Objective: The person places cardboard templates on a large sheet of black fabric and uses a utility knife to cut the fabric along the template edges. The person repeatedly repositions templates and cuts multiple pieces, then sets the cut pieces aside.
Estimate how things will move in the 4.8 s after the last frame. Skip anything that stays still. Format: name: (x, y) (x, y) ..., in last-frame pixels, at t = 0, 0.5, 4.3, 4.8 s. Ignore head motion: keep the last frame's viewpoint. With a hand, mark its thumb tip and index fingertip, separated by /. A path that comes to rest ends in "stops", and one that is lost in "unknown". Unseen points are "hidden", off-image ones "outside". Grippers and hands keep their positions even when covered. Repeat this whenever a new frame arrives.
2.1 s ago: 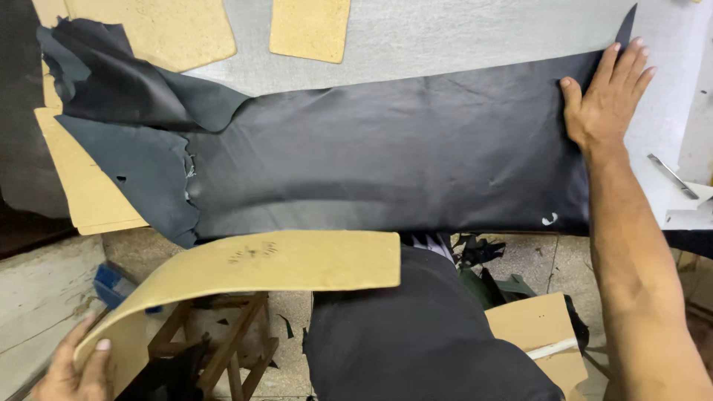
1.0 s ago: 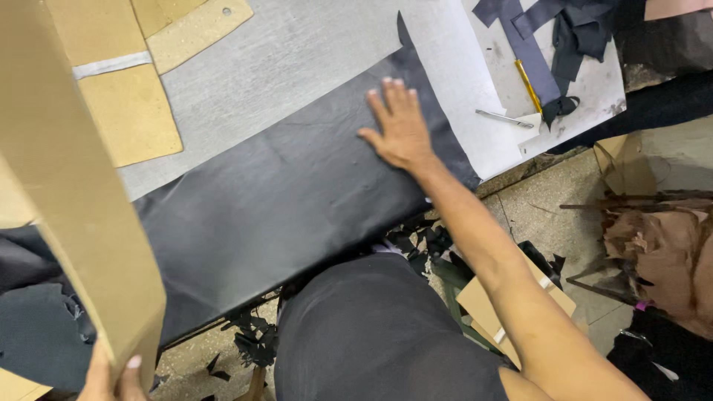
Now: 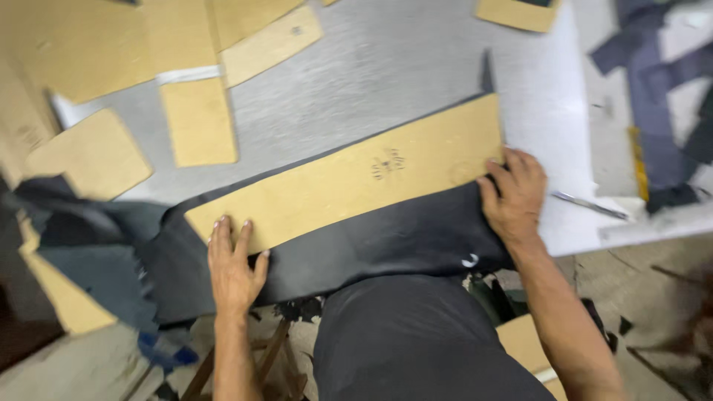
wide curved cardboard template: (351, 178) (352, 181) (334, 184) (334, 184)
silver utility knife: (590, 206) (590, 206) hidden (577, 232)
left hand: (265, 254)/(247, 224) (249, 255)/(216, 233) unknown
right hand: (481, 181)/(492, 165) (498, 179)/(502, 166) (546, 223)/(552, 235) (568, 244)/(574, 228)

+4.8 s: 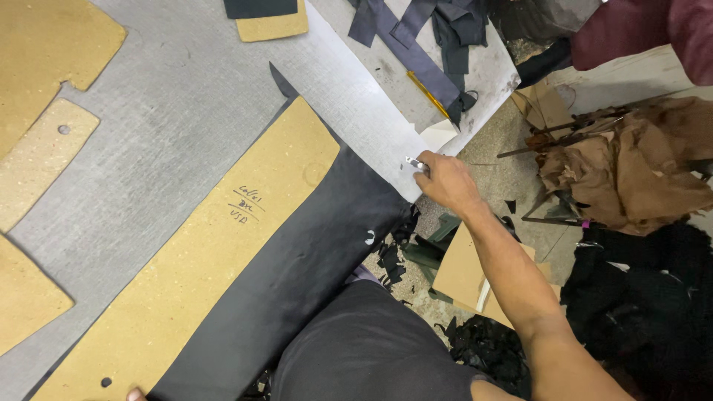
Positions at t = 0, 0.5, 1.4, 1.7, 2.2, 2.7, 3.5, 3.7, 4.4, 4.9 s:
silver utility knife: (419, 165) (386, 187) (122, 308) (77, 336) (66, 348) (291, 121) (312, 106) (352, 160) (302, 256) (76, 393)
right hand: (422, 177)/(419, 163) (394, 199)/(389, 185) (145, 309)/(114, 301) (104, 321)/(71, 331) (102, 340)/(65, 342) (271, 156)/(246, 151) (320, 118)/(316, 105) (350, 164)/(347, 153) (310, 261)/(303, 253) outside/(56, 390)

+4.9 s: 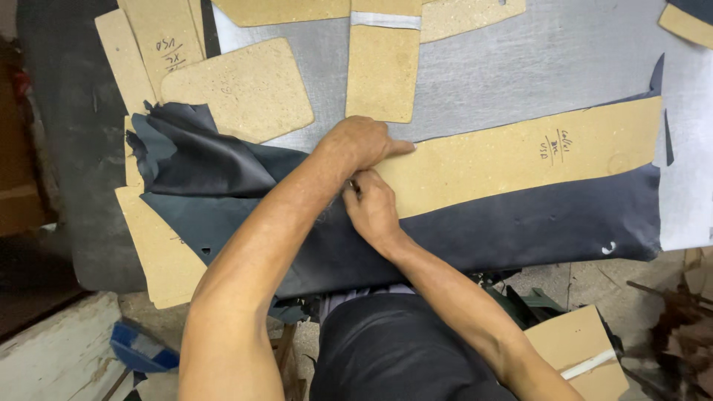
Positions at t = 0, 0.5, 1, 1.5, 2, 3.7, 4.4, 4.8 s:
wide curved cardboard template: (501, 158) (501, 158) (501, 158) (501, 158) (501, 158) (694, 397) (555, 355) (555, 355)
silver utility knife: (354, 185) (354, 191) (380, 243) (458, 220) (574, 185) (567, 394) (620, 194) (613, 183)
wide cut black fabric piece: hidden hidden hidden hidden hidden hidden (530, 137) outside
left hand: (407, 153)/(386, 148) (405, 157)/(401, 152) (387, 162)/(410, 157) (382, 189)/(417, 151) (367, 206)/(396, 158) (492, 129)/(491, 87) (520, 124)/(504, 122) outside
right hand: (343, 183)/(346, 173) (342, 182)/(349, 177) (380, 250)/(385, 243) (414, 237)/(402, 219) (595, 194)/(579, 183) (605, 394)/(602, 387) (633, 184)/(639, 177) (620, 171)/(626, 162)

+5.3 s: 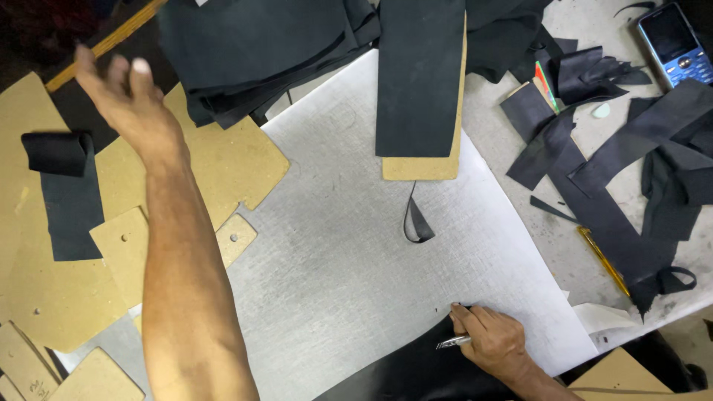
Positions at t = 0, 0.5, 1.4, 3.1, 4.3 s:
large black fabric sheet: (407, 376) (407, 376) outside outside (314, 379)
silver utility knife: (453, 342) (429, 215) (497, 294) (466, 280) (480, 239)
left hand: (145, 61)/(86, 34) outside/(245, 399) (185, 374)/(187, 373) outside (507, 310)/(467, 254)
right hand: (454, 314)/(456, 303) (431, 224)/(444, 209) (473, 308)/(501, 282) (449, 280)/(466, 282) (453, 247)/(457, 247)

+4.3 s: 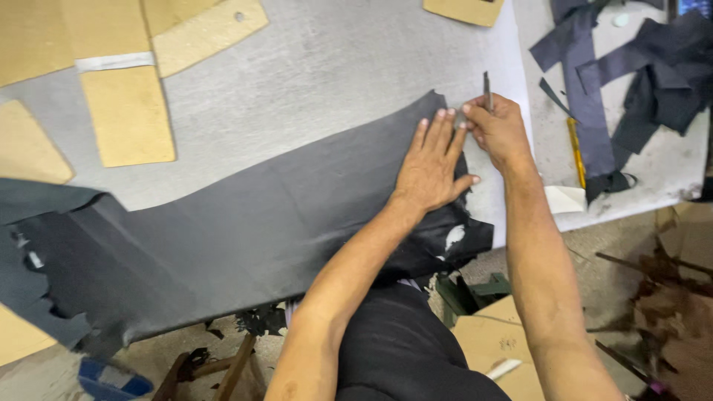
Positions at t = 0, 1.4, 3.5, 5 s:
silver utility knife: (488, 95) (306, 236) outside hidden
left hand: (481, 180)/(463, 122) (65, 180)/(48, 171) (263, 228)/(232, 212) (262, 224)/(232, 209)
right hand: (460, 100)/(462, 103) (320, 222)/(319, 211) outside unknown

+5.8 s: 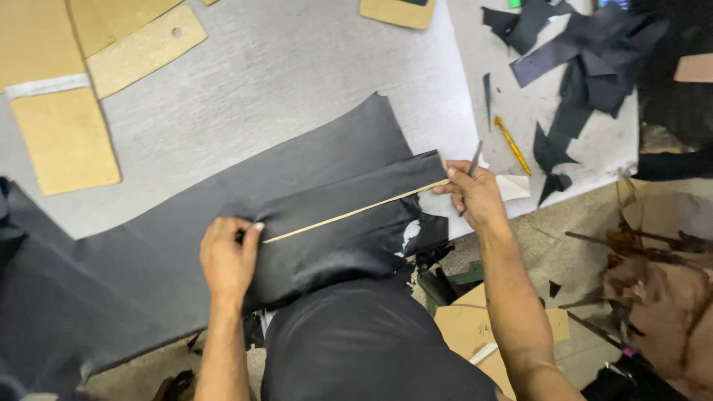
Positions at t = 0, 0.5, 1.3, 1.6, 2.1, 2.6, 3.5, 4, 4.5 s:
silver utility knife: (475, 162) (475, 167) (363, 205) (414, 141) (403, 132) (393, 156) (401, 143) stops
narrow cardboard template: (356, 212) (357, 196) (234, 213) (303, 166) (302, 158) (302, 162) (302, 157) stops
right hand: (451, 170)/(444, 167) (450, 172)/(448, 164) (346, 207)/(342, 196) (390, 152)/(392, 146) (390, 142)/(410, 117) (396, 146)/(395, 134) (400, 137)/(398, 125) stops

